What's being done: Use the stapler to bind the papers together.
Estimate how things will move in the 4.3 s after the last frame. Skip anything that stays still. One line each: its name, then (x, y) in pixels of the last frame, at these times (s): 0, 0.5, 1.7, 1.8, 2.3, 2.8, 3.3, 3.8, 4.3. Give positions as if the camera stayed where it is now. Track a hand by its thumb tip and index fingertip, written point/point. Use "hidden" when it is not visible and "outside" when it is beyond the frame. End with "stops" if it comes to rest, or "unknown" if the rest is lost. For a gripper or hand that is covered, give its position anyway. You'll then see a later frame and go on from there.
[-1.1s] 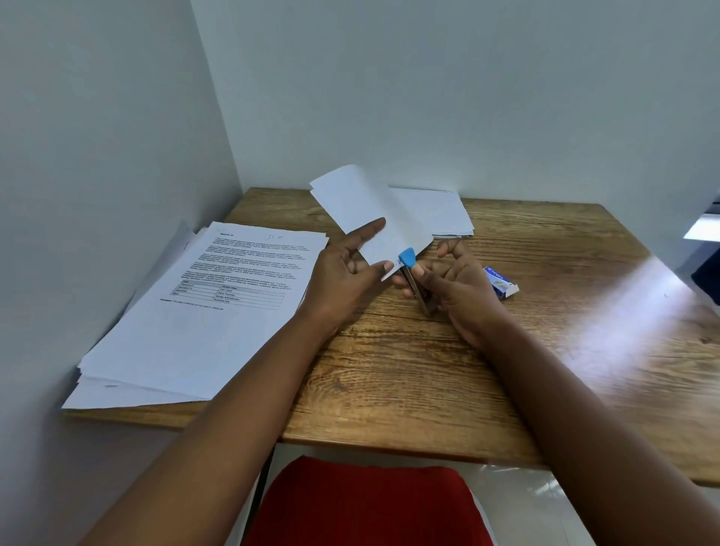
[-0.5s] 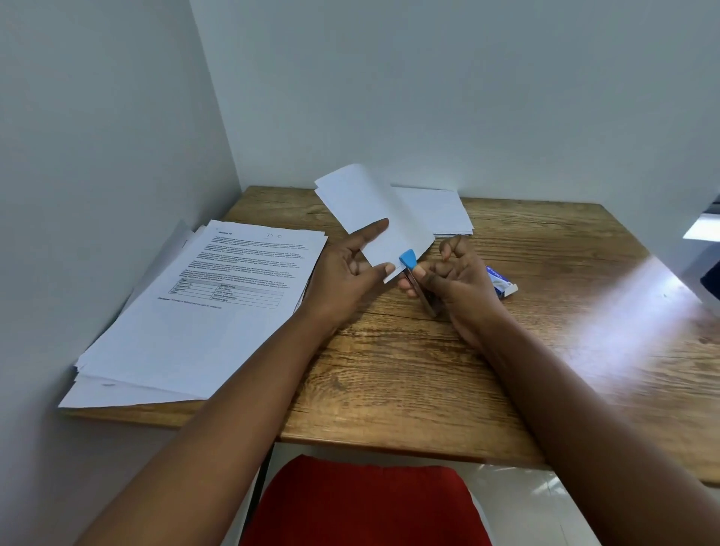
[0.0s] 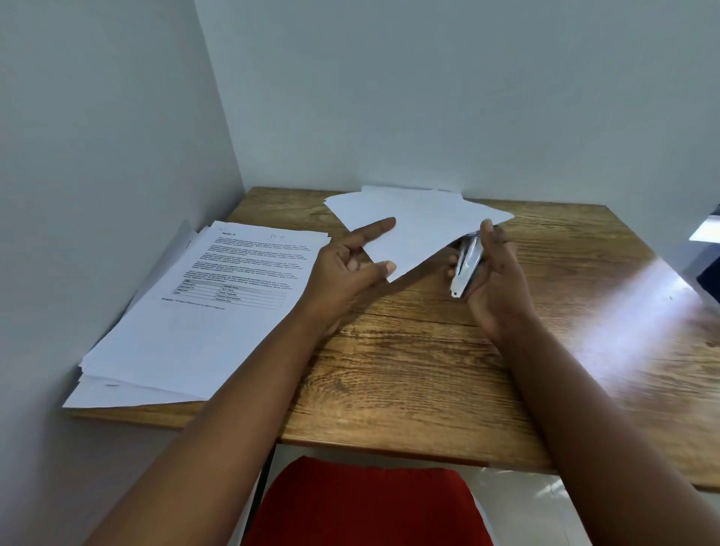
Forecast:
set of white paper sheets: (414, 225) (462, 227) (386, 193) (372, 200) (406, 216) (412, 218) (415, 219) (418, 206) (417, 209)
blue and silver stapler: (467, 263) (501, 265) (437, 285) (437, 286) (448, 288) stops
left hand: (392, 265)/(391, 222) (403, 269)/(401, 247) (351, 250)/(347, 217) (346, 248)/(348, 216) (363, 247)/(365, 220) (361, 246)/(359, 221) (354, 256)/(356, 237) (368, 232)/(371, 219) (386, 230)/(382, 212)
right hand: (481, 222)/(482, 222) (477, 244)/(508, 230) (412, 287)/(421, 265) (408, 293)/(421, 262) (462, 234)/(479, 228) (465, 255)/(481, 225) (479, 241)/(475, 229) (473, 233)/(470, 209) (470, 245)/(477, 209)

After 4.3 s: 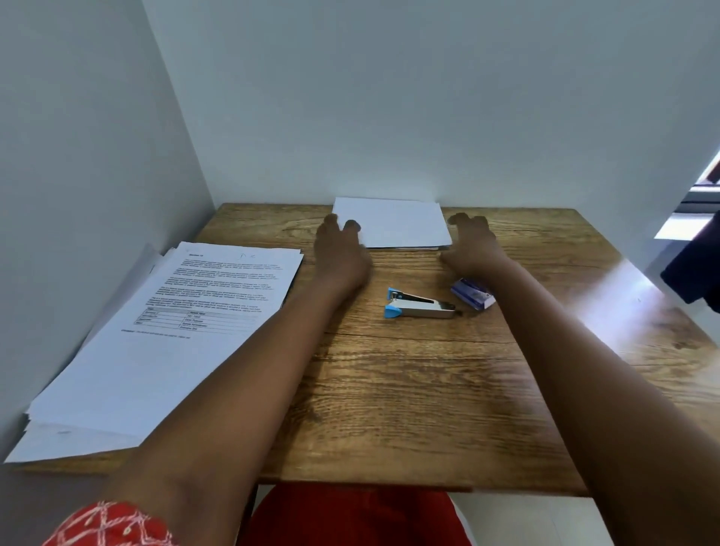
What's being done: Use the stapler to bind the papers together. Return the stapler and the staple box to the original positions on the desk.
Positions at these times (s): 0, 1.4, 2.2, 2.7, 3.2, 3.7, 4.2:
blue and silver stapler: (421, 305) (421, 305) (421, 305) (422, 307) (444, 282) (533, 221) (536, 225)
small blue staple box: (472, 295) (506, 219) stops
left hand: (359, 245)/(355, 226) (513, 258)/(513, 250) (495, 256)/(492, 218) (416, 311)/(411, 299) (483, 347)/(469, 278) (544, 271)/(533, 230) (528, 266)/(532, 223)
right hand: (445, 256)/(449, 219) (514, 238)/(507, 228) (502, 246)/(506, 227) (437, 324)/(439, 297) (475, 294)/(465, 289) (538, 240)/(544, 251) (535, 233)/(545, 243)

